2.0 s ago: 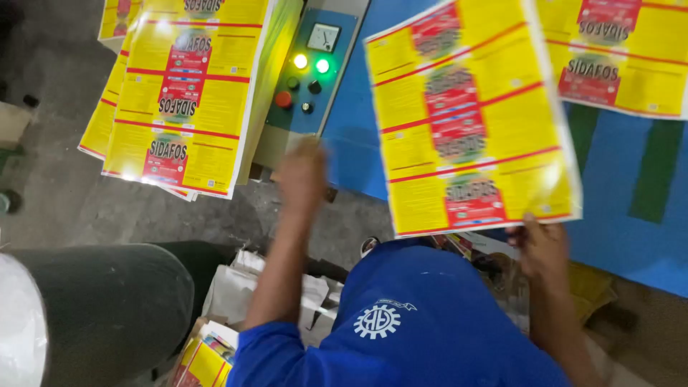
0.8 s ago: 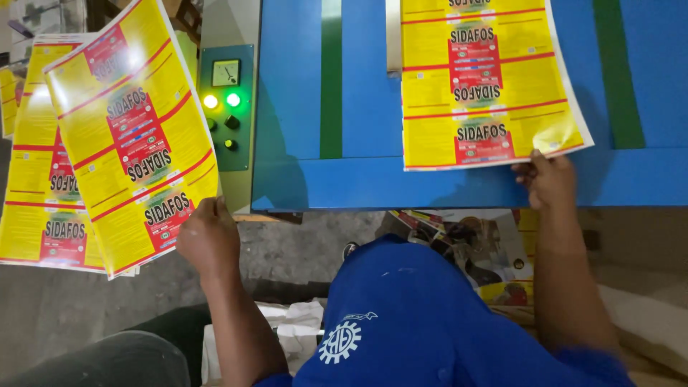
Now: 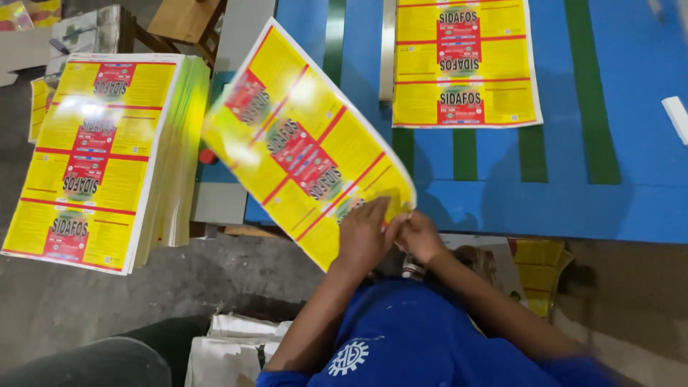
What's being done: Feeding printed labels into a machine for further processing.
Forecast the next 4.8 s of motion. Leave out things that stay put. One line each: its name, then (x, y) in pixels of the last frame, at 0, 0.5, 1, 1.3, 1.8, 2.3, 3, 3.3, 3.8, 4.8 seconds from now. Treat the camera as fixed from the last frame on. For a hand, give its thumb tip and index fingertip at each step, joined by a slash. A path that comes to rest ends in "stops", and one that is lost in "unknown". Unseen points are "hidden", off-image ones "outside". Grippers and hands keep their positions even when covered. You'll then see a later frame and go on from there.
yellow and red label sheet: (303, 156) (468, 144) (465, 146) (455, 117) (430, 70) (430, 70) (430, 70) hidden hidden hidden
yellow and red label sheet: (90, 153) (90, 153) (77, 145) (82, 158) (96, 191) (306, 161) (486, 150) (484, 151) (468, 97) (423, 41)
yellow and red label sheet: hidden hidden hidden hidden (4, 196) (4, 196) (48, 151) (72, 145) (88, 152) (296, 187)
left hand: (401, 216)/(387, 200) (182, 223)/(133, 220) (134, 245)/(122, 240) (116, 251)/(118, 260) (178, 238)/(181, 236) (417, 219)/(403, 195) (113, 247)/(115, 252) (121, 251)/(115, 258) (107, 256)/(97, 262) (375, 211)/(362, 198)
right hand: (391, 227)/(392, 232) (545, 242)/(545, 236) (537, 245)/(537, 236) (516, 197)/(514, 194) (501, 193)/(510, 182) (408, 225)/(406, 213) (562, 254)/(564, 246) (541, 256)/(542, 250) (517, 177)/(513, 173) (401, 221)/(397, 218)

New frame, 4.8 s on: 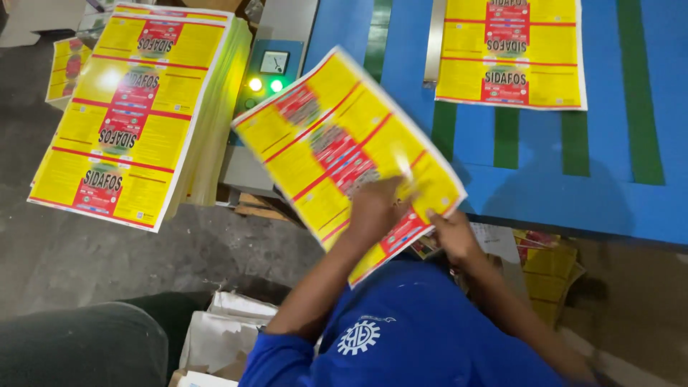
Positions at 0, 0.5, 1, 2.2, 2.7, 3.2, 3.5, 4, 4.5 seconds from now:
yellow and red label sheet: (346, 161) (532, 137) (521, 122) (485, 31) (485, 31) hidden hidden hidden hidden
yellow and red label sheet: (129, 110) (135, 98) (146, 100) (329, 159) (503, 135) (516, 133) (518, 103) (525, 56) (525, 56)
yellow and red label sheet: hidden hidden hidden (117, 107) (128, 100) (158, 99) (158, 108) (224, 132) (372, 149)
left hand: (412, 197)/(401, 183) (171, 214)/(146, 214) (173, 205)/(167, 216) (412, 192)/(405, 193) (178, 214)/(173, 218) (188, 186)/(180, 196) (200, 182)/(191, 189) (301, 189)/(303, 179) (371, 188)/(364, 172)
right hand: (429, 213)/(424, 210) (577, 240)/(583, 229) (553, 221)/(557, 211) (436, 209)/(433, 212) (572, 245)/(569, 242) (556, 246)/(554, 240) (553, 195)/(551, 188) (466, 206)/(465, 194) (450, 212)/(445, 213)

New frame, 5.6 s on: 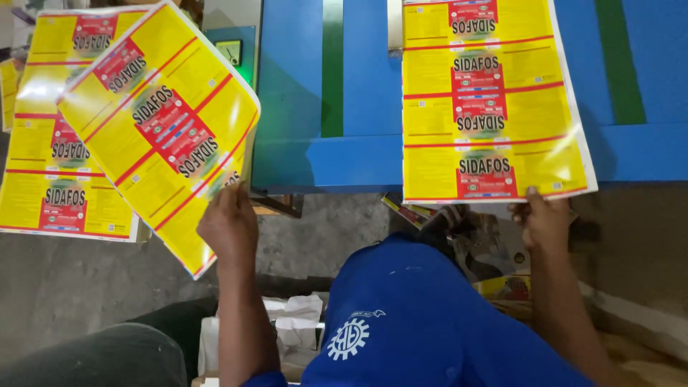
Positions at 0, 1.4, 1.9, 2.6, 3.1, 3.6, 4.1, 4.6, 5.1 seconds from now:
yellow and red label sheet: (484, 92) outside outside hidden hidden hidden hidden hidden hidden
yellow and red label sheet: (170, 131) (438, 112) (509, 123) (483, 65) (473, 26) (473, 26) (473, 26) hidden hidden
yellow and red label sheet: (56, 134) (56, 134) (90, 119) (159, 139) (275, 143) (393, 103) (503, 125) (495, 109) (487, 51)
yellow and red label sheet: hidden hidden hidden (68, 135) (68, 135) (68, 135) (68, 135) (68, 135) (84, 99)
left hand: (241, 185)/(239, 189) (141, 220)/(95, 223) (118, 215)/(125, 231) (247, 184)/(245, 194) (392, 184)/(387, 182) (263, 134)/(261, 131) (235, 109)/(223, 113) (218, 124)/(202, 123) (146, 225)/(120, 225)
right hand: (531, 187)/(532, 180) (530, 194)/(527, 192) (588, 233)/(589, 227) (546, 147)/(543, 143) (410, 207)/(404, 188) (484, 184)/(481, 183) (575, 237)/(575, 232) (561, 214)/(560, 207) (541, 138)/(540, 131)

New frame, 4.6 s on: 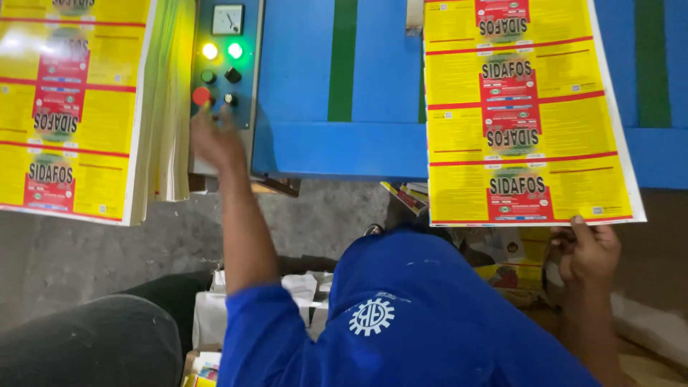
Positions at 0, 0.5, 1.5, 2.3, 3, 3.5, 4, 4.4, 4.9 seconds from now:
yellow and red label sheet: (518, 103) (512, 39) outside outside outside outside hidden hidden hidden
yellow and red label sheet: (62, 84) (77, 89) (279, 140) (538, 75) (388, 22) (388, 22) (388, 22) (388, 22) hidden
yellow and red label sheet: hidden hidden (79, 112) (91, 84) (59, 122) (24, 134) (300, 104) (510, 83) (512, 30)
yellow and red label sheet: hidden hidden hidden hidden hidden hidden (51, 132) (60, 99) (81, 107)
left hand: (223, 106)/(206, 104) (147, 211)/(120, 210) (405, 163)/(400, 156) (154, 207)/(124, 210) (152, 225)/(151, 230) (167, 200)/(168, 196) (334, 168)/(325, 155) (141, 212)/(127, 221) (135, 217)/(135, 224)
right hand: (577, 216)/(576, 209) (562, 136)/(562, 129) (386, 200)/(382, 181) (566, 184)/(562, 179) (342, 22)/outside (262, 52)/(268, 50) (456, 154)/(452, 145) (578, 196)/(575, 191) (552, 128)/(547, 120)

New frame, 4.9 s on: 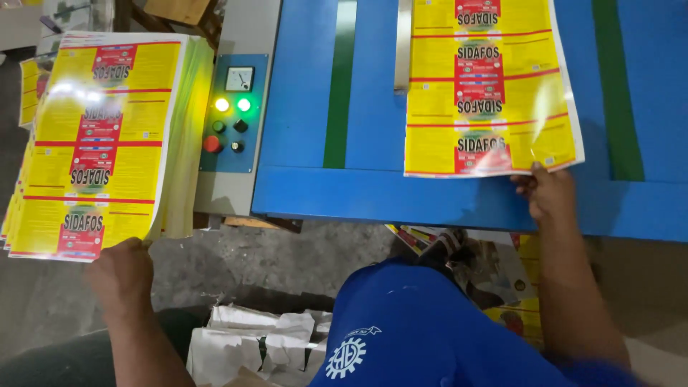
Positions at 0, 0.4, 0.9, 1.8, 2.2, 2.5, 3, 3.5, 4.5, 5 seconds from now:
yellow and red label sheet: (484, 80) (461, 40) (461, 40) (461, 40) (461, 40) (461, 40) (461, 40) hidden hidden hidden
yellow and red label sheet: (99, 142) (98, 155) (298, 161) (481, 122) (481, 68) (438, 41) stops
yellow and red label sheet: hidden hidden (82, 163) (107, 137) (104, 136) (131, 155) (298, 163) (471, 159) outside outside
yellow and red label sheet: hidden hidden hidden hidden hidden outside outside (54, 146) (95, 167) (214, 201)
left hand: (137, 245)/(137, 252) (153, 239)/(158, 240) (381, 211)/(372, 197) (141, 234)/(133, 247) (128, 238)/(128, 250) (226, 221)/(230, 215) (338, 209)/(331, 194) (144, 236)/(141, 237) (165, 242)/(170, 232) (382, 201)/(369, 183)
right hand: (534, 164)/(530, 156) (506, 178)/(509, 167) (409, 211)/(409, 208) (536, 215)/(536, 205) (526, 144)/(520, 143) (475, 188)/(473, 177) (427, 209)/(424, 203) (534, 220)/(533, 214) (498, 195)/(491, 191) (404, 202)/(402, 193)

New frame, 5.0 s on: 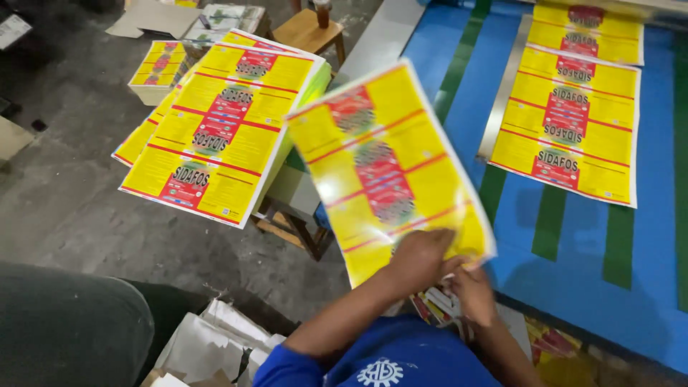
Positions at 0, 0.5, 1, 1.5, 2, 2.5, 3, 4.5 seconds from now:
yellow and red label sheet: (387, 183) (560, 246) (572, 192) (598, 152) (598, 152) (598, 152) hidden hidden
yellow and red label sheet: (221, 120) (215, 128) (231, 116) (239, 139) (394, 187) (592, 264) (572, 209) (570, 154)
yellow and red label sheet: hidden hidden hidden hidden (243, 156) (277, 140) (274, 135) (571, 253)
yellow and red label sheet: hidden hidden hidden hidden (203, 113) (203, 113) (203, 113) (242, 106)
left hand: (453, 256)/(445, 234) (236, 223)/(229, 228) (228, 203)/(219, 211) (248, 212)/(249, 213) (449, 265)/(439, 246) (281, 229)/(282, 213) (271, 222)/(275, 208) (215, 197)/(211, 198)
right hand: (455, 270)/(454, 261) (575, 317)/(574, 302) (571, 320)/(574, 311) (549, 291)/(541, 287) (456, 276)/(455, 269) outside/(627, 383) (588, 306)/(590, 298) (617, 386)/(617, 379)

